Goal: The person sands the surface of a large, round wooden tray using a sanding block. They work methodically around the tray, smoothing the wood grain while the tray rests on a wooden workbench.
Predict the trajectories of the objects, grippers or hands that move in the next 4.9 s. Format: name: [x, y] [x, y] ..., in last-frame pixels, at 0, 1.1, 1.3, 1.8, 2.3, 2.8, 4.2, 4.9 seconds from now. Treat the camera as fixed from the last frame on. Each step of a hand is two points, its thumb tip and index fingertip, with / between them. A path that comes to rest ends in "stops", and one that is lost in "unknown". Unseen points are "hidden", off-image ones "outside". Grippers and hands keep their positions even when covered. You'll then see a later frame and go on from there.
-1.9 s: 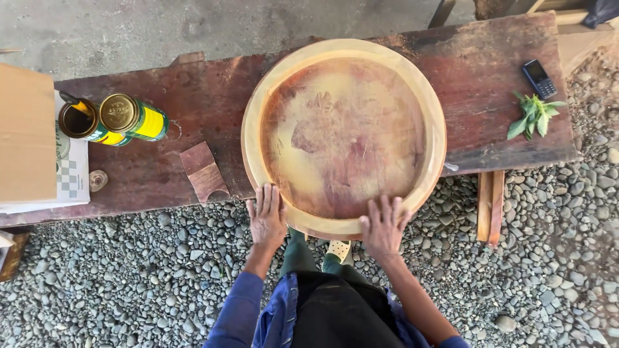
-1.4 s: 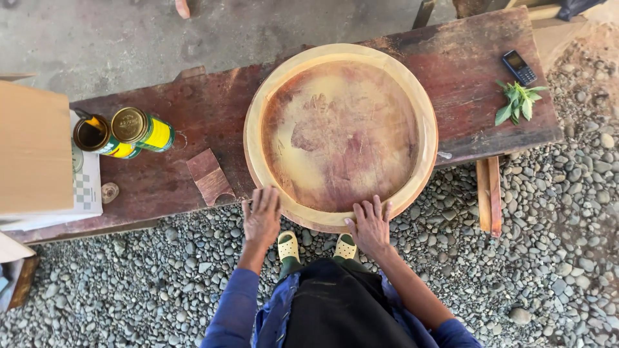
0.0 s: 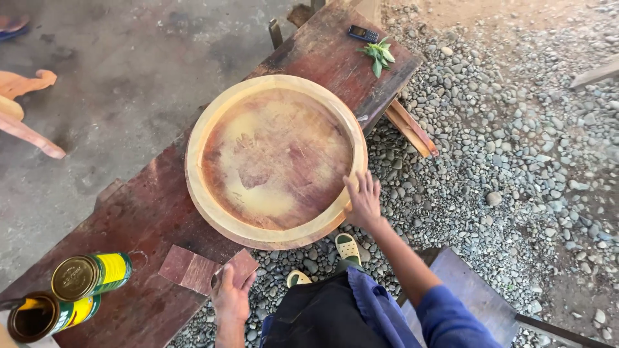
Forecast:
small folded reddish-brown sandpaper: [240, 268] [366, 205] [364, 198] [366, 187] [355, 211] [367, 187] [371, 134] [374, 145]
left hand: [228, 266]/[230, 259] [309, 211]/[300, 201] [306, 213]/[299, 207] [306, 213]/[298, 206] [310, 206]/[299, 204] stops
right hand: [343, 211]/[343, 178] [370, 193]/[365, 195] [360, 193]/[358, 194] [362, 180]/[363, 181] [350, 204]/[349, 204] [362, 182]/[363, 182] [364, 132]/[372, 134] [367, 143]/[368, 146]

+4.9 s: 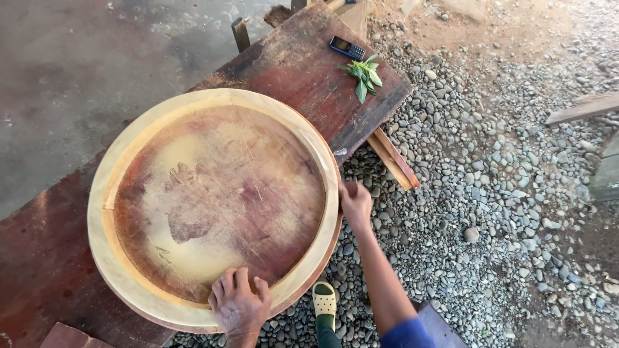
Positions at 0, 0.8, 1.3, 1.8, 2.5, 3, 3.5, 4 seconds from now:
small folded reddish-brown sandpaper: [349, 189] [346, 199] [343, 218] [347, 219] [345, 234] [343, 236] [347, 240] [350, 235]
left hand: [255, 278]/[245, 270] [258, 277]/[249, 274] [260, 275]/[250, 271] [261, 277]/[251, 271] [263, 275]/[254, 271] [264, 275]/[257, 273] [267, 273]/[260, 273] [269, 273]/[262, 272]
right hand: [340, 186]/[341, 189] [343, 192]/[344, 187] [340, 221]/[348, 202] [349, 221]/[347, 205] [345, 235]/[343, 218] [342, 235]/[341, 217] [346, 244]/[347, 222] [349, 233]/[349, 212]

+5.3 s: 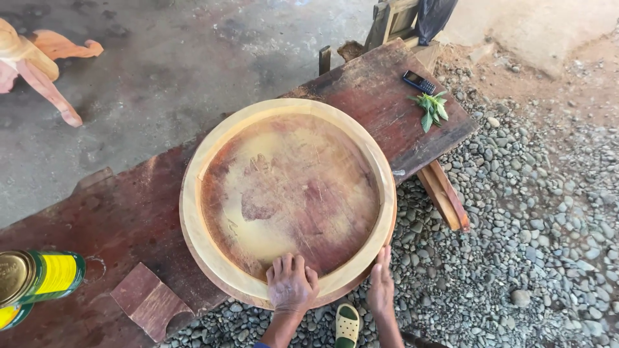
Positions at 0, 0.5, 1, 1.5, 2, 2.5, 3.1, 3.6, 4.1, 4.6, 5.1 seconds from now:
small folded reddish-brown sandpaper: [379, 264] [378, 262] [386, 251] [393, 225] [397, 212] [391, 231] [390, 215] [382, 253] [374, 264] [394, 240] [389, 250]
right hand: [363, 299]/[370, 279] [375, 289]/[379, 271] [388, 244]/[391, 229] [394, 223]/[395, 210] [397, 213]/[395, 200] [393, 224]/[397, 214] [392, 213]/[393, 200] [380, 252]/[381, 249] [368, 258]/[365, 256] [388, 229]/[385, 235] [385, 235]/[391, 240]

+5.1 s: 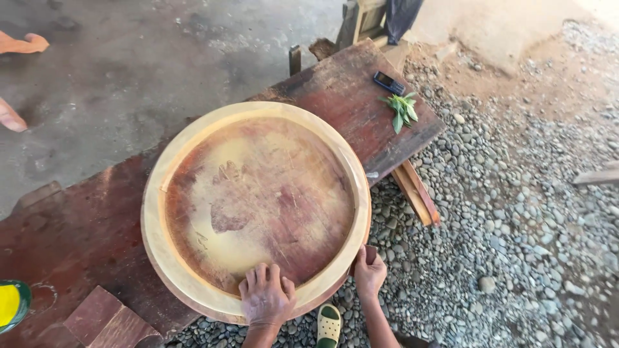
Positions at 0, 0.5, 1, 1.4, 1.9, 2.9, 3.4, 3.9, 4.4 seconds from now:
small folded reddish-brown sandpaper: [368, 255] [363, 266] [376, 220] [377, 208] [378, 208] [379, 216] [378, 213] [374, 229] [379, 222]
right hand: [363, 240]/[369, 245] [359, 252]/[360, 258] [368, 220]/[368, 225] [370, 203]/[371, 209] [372, 206]/[371, 211] [372, 208]/[370, 212] [372, 202]/[370, 210] [372, 214]/[370, 221] [373, 220]/[373, 211]

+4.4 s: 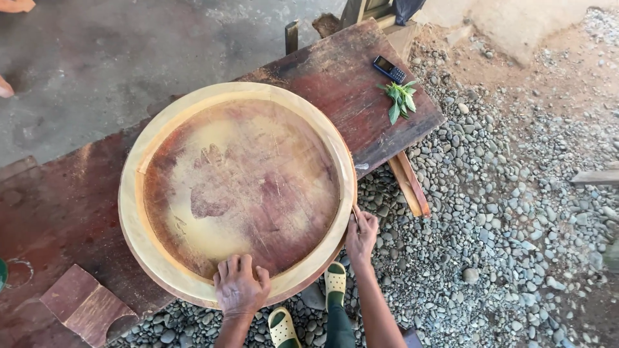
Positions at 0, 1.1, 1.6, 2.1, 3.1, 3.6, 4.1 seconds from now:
large round wooden tray: [238, 195] [238, 195] [238, 195] [238, 195] [238, 195] [249, 201] [256, 203]
small folded reddish-brown sandpaper: [359, 218] [355, 225] [353, 236] [348, 250] [278, 290] [231, 306] [225, 301]
left hand: [256, 268]/[249, 265] [255, 269]/[248, 265] [257, 268]/[250, 266] [258, 268]/[253, 265] [282, 296]/[274, 274] [234, 298]/[203, 312] [242, 304]/[204, 291]
right hand: [353, 215]/[355, 206] [354, 220]/[351, 212] [353, 232]/[352, 220] [349, 247]/[343, 249] [291, 269]/[288, 270] [328, 155]/[341, 132] [339, 169]/[352, 165]

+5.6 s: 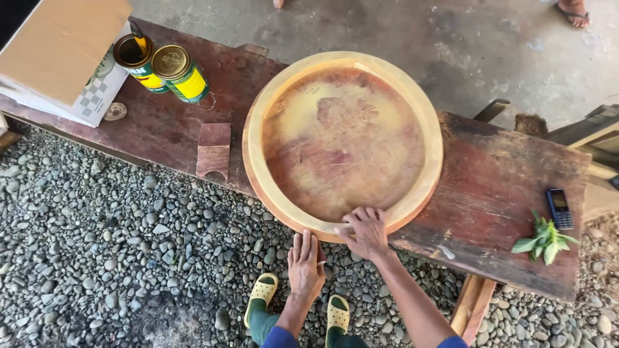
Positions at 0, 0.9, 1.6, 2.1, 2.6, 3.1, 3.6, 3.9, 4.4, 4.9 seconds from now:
small folded reddish-brown sandpaper: [311, 250] [273, 175] [254, 181] [288, 231] [258, 204] [255, 203] [256, 230] [267, 233] [247, 204] [289, 241]
left hand: [316, 253]/[308, 234] [288, 171]/[273, 159] [258, 175]/[259, 166] [286, 223]/[281, 227] [263, 195]/[256, 207] [260, 196]/[253, 207] [260, 217]/[254, 229] [270, 220]/[265, 234] [254, 194]/[250, 206] [293, 229]/[292, 240]
right hand: [339, 227]/[349, 220] [344, 214]/[356, 220] [350, 216]/[360, 222] [349, 214]/[358, 220] [350, 213]/[358, 219] [349, 216]/[357, 221] [341, 224]/[350, 232] [341, 224]/[350, 230] [345, 215]/[355, 227] [348, 216]/[357, 221]

